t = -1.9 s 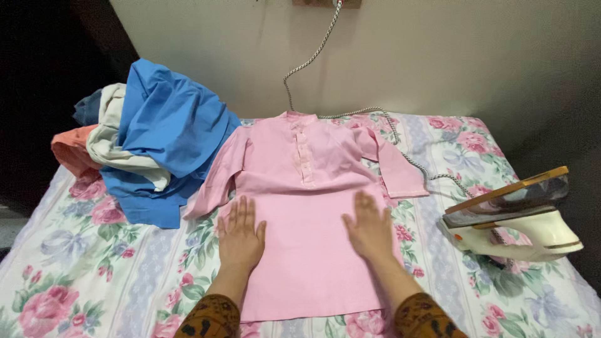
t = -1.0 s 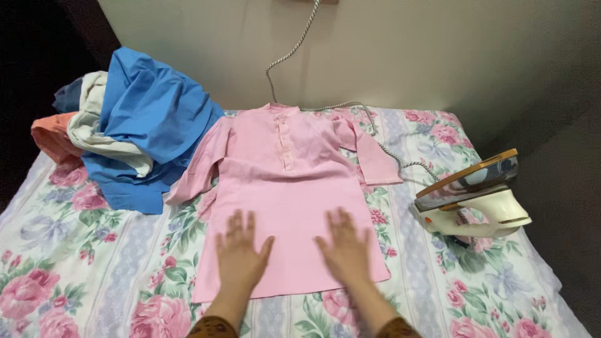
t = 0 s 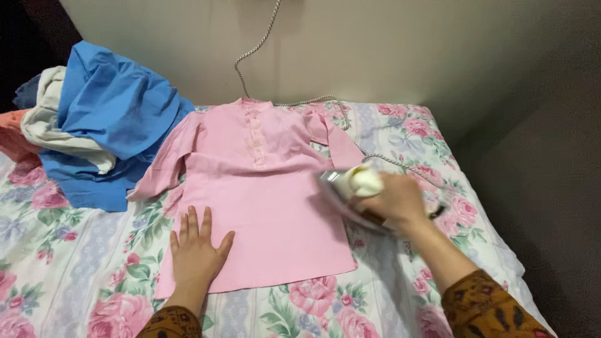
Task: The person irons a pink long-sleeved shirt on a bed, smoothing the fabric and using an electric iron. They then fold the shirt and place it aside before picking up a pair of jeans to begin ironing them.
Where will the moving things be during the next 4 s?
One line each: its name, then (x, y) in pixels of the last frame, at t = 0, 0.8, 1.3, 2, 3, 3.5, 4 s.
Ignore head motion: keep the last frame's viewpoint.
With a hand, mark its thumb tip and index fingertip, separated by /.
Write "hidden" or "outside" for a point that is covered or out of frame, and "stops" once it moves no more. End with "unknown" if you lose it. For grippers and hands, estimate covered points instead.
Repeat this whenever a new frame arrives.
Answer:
white electric iron: (366, 202) (299, 198) (303, 216) (297, 238) (267, 254) (226, 208) (218, 220)
left hand: (232, 235)/(205, 207) (241, 238)/(209, 205) (228, 233)/(208, 207) (228, 233)/(208, 209) (183, 245)/(175, 208) (183, 248)/(158, 212) (172, 236)/(143, 213)
right hand: (350, 205)/(367, 192) (279, 191)/(302, 176) (286, 219)/(307, 196) (277, 242)/(303, 220) (248, 262)/(271, 236) (204, 202)/(228, 186) (195, 223)/(221, 200)

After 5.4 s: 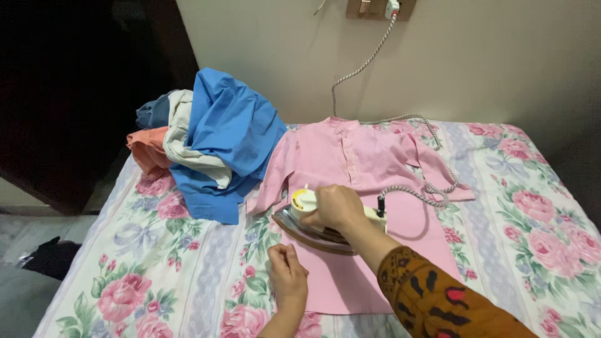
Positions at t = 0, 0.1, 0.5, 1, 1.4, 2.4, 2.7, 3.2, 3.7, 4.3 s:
white electric iron: (325, 225) (323, 216) (333, 229) (373, 293) (380, 287) (396, 286) (418, 235) (433, 258) (397, 242) (335, 233)
left hand: (290, 245)/(289, 251) (291, 245)/(289, 252) (274, 242)/(274, 247) (286, 222)/(291, 224) (288, 225)/(294, 226) (309, 233)/(306, 234) (359, 260)/(338, 225) (352, 271)/(336, 224) (321, 247)/(298, 217) (272, 239)/(257, 226)
right hand: (303, 222)/(324, 205) (303, 215)/(323, 198) (313, 231)/(331, 208) (355, 306)/(374, 277) (357, 293)/(381, 270) (371, 281)/(395, 265) (392, 224)/(421, 218) (411, 255)/(435, 241) (370, 239)/(395, 224) (308, 231)/(332, 212)

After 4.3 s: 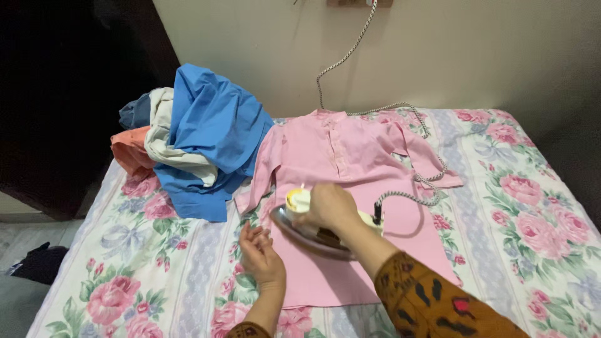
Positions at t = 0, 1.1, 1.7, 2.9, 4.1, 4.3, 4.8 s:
white electric iron: (324, 227) (405, 240) (337, 232) (453, 193) (563, 227) stops
left hand: (262, 236)/(247, 223) (321, 251)/(302, 218) (294, 237)/(278, 217) (321, 251)/(295, 217) (258, 255)/(280, 236) (261, 258)/(280, 244) (260, 259)/(280, 249)
right hand: (297, 226)/(321, 206) (379, 218)/(406, 214) (313, 222)/(339, 210) (428, 173)/(457, 174) (513, 258)/(527, 262) (451, 243)/(434, 232) (436, 245)/(429, 240)

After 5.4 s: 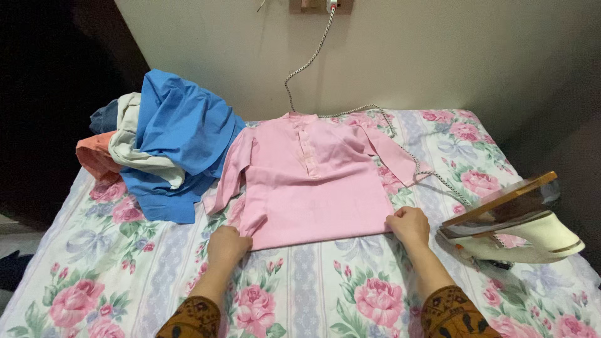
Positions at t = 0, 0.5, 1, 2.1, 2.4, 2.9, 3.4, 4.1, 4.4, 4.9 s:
white electric iron: (510, 223) (510, 223) (510, 223) (510, 223) (510, 223) (474, 204) (362, 231) (350, 213) (339, 192) (329, 173)
pink long-sleeved shirt: (314, 191) (312, 189) (314, 226) (313, 234) stops
left hand: (246, 242)/(237, 242) (251, 226)/(231, 217) (247, 287)/(248, 278) (284, 226)/(261, 201) (285, 225)/(261, 200) (281, 227)/(259, 201) (284, 229)/(260, 203) (284, 231)/(268, 200) (286, 234)/(279, 202) (286, 232)/(278, 200)
right hand: (389, 220)/(396, 219) (380, 222)/(394, 204) (400, 285)/(399, 257) (348, 222)/(343, 206) (441, 251)/(445, 249) (472, 206)/(485, 201) (342, 209)/(366, 202) (337, 186)/(359, 179) (327, 166)/(347, 160) (319, 147)/(338, 141)

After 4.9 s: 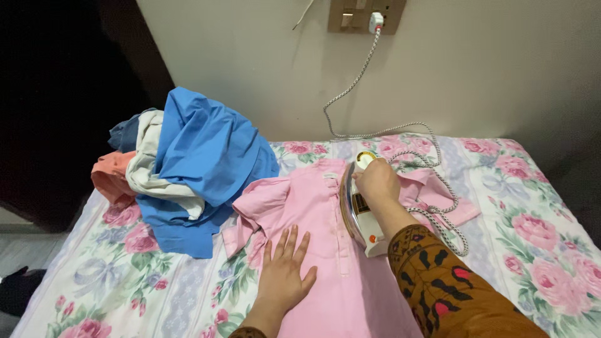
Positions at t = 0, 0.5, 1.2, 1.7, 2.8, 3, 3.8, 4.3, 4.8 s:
white electric iron: (364, 205) (367, 222) (391, 259) (382, 242) (399, 269) (390, 253) (378, 226) (411, 278) (374, 305)
left hand: (314, 270)/(307, 232) (313, 270)/(305, 232) (328, 180)/(329, 178) (327, 179)/(325, 173) (324, 253)/(304, 220) (323, 253)/(303, 220) (322, 254)/(302, 220) (320, 247)/(296, 217) (273, 221)/(259, 230)
right hand: (353, 175)/(375, 169) (358, 191)/(379, 186) (375, 236)/(397, 226) (365, 219)/(385, 208) (381, 250)/(400, 231) (374, 237)/(390, 216) (361, 213)/(376, 190) (392, 264)/(403, 244) (364, 303)/(372, 276)

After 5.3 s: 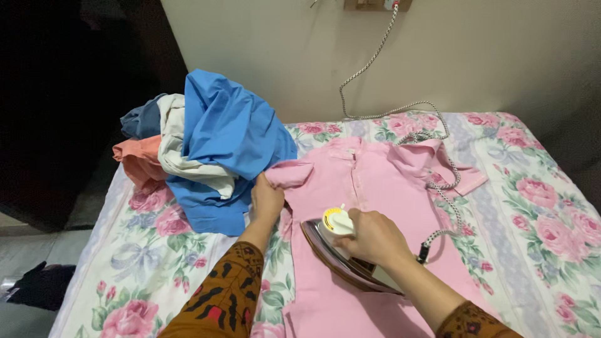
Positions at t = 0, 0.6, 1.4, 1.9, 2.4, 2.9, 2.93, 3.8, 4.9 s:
white electric iron: (353, 253) (333, 258) (326, 195) (324, 184) (340, 215) (332, 205) (333, 208) (329, 238) (354, 265)
left hand: (278, 188)/(262, 169) (306, 160)/(307, 148) (281, 170)/(281, 164) (280, 172)/(284, 169) (299, 194)/(305, 183) (293, 194)/(291, 183) (292, 194)/(291, 183) (289, 192)/(289, 186) (286, 188)/(283, 177)
right hand: (336, 245)/(355, 227) (316, 227)/(341, 209) (310, 166)/(323, 137) (310, 156)/(323, 129) (334, 182)/(358, 157) (325, 171)/(343, 145) (324, 175)/(341, 149) (321, 212)/(326, 178) (345, 259)/(324, 219)

